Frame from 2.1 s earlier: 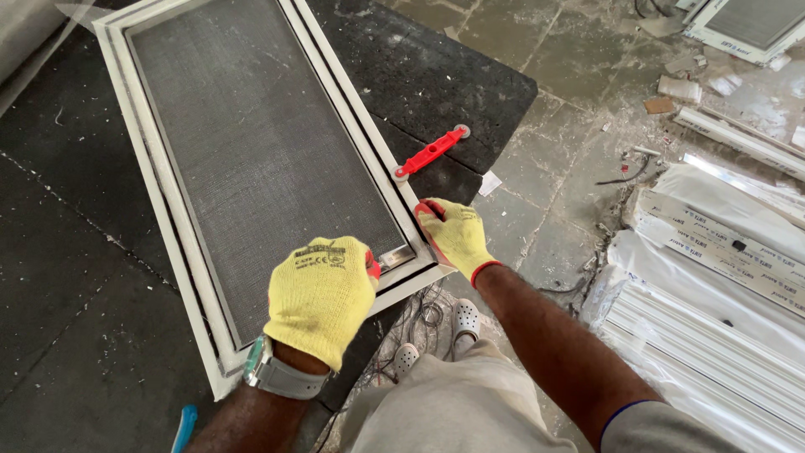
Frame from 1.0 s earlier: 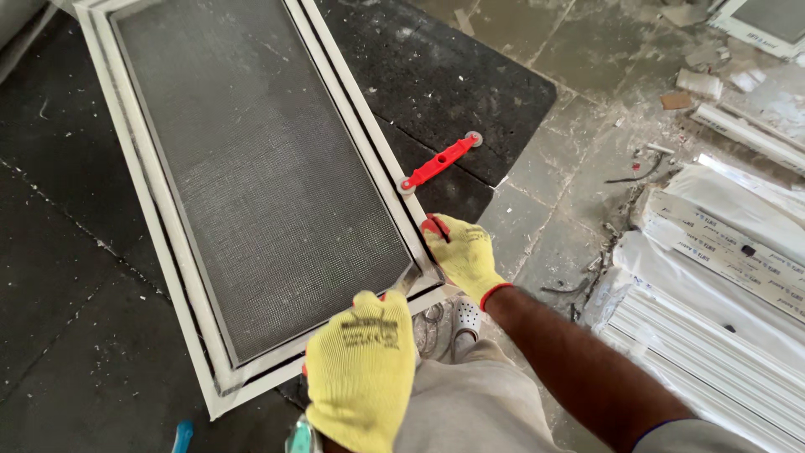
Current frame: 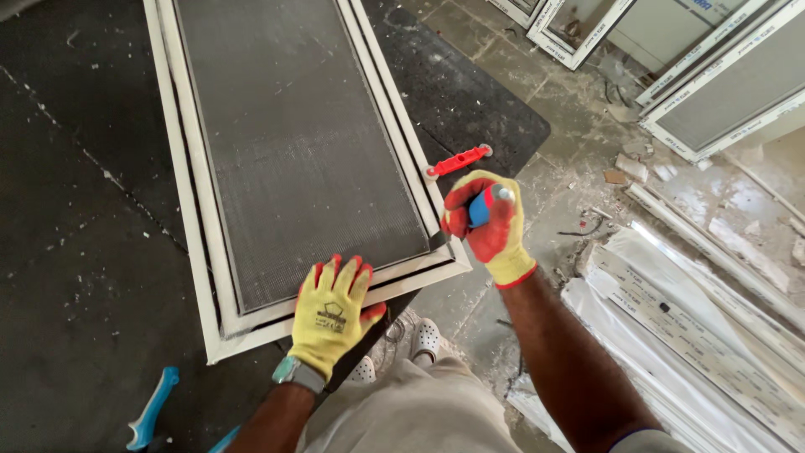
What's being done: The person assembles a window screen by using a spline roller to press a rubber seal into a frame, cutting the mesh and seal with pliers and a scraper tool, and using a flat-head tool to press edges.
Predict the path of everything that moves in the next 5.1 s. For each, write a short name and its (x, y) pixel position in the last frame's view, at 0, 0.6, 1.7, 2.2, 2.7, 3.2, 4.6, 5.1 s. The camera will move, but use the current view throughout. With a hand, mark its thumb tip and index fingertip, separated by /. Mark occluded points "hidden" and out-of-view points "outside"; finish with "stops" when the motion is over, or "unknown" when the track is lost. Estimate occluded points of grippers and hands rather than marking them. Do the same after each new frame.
chisel with blue and red handle: (475, 214) (465, 211) (461, 238) (418, 265) (467, 216) (463, 191) hidden (679, 194)
left hand: (383, 309)/(367, 263) (387, 301)/(367, 260) (388, 296)/(368, 259) (386, 302)/(366, 266) (385, 302)/(365, 264) (384, 298)/(363, 261) (462, 279)/(442, 254) (615, 237)/(594, 188)
right hand: (500, 198)/(452, 205) (498, 209)/(454, 209) (480, 263)/(447, 236) (399, 284)/(403, 260) (521, 203)/(460, 215) (513, 157)/(454, 187) (679, 270)/(657, 263) (717, 191)/(682, 181)

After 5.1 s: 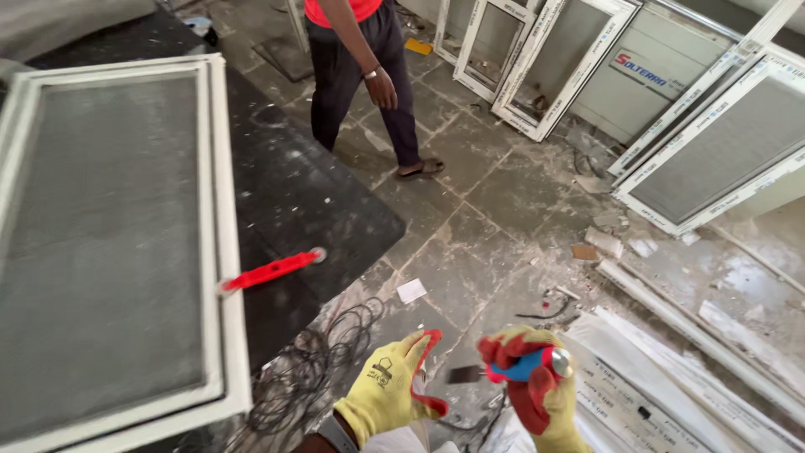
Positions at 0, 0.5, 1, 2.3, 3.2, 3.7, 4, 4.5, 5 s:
chisel with blue and red handle: (506, 370) (512, 208) (506, 78) outside outside outside outside outside outside
left hand: (444, 407)/(434, 335) (475, 248)/(459, 245) (454, 116)/(451, 104) outside (206, 9)/(218, 19) (194, 32)/(187, 43) (190, 32)/(181, 39) stops
right hand: (542, 378)/(520, 350) (491, 213)/(481, 202) (493, 88)/(476, 99) outside outside outside/(156, 6) (155, 9)/(163, 13) (151, 7)/(159, 10) (151, 5)/(157, 8)

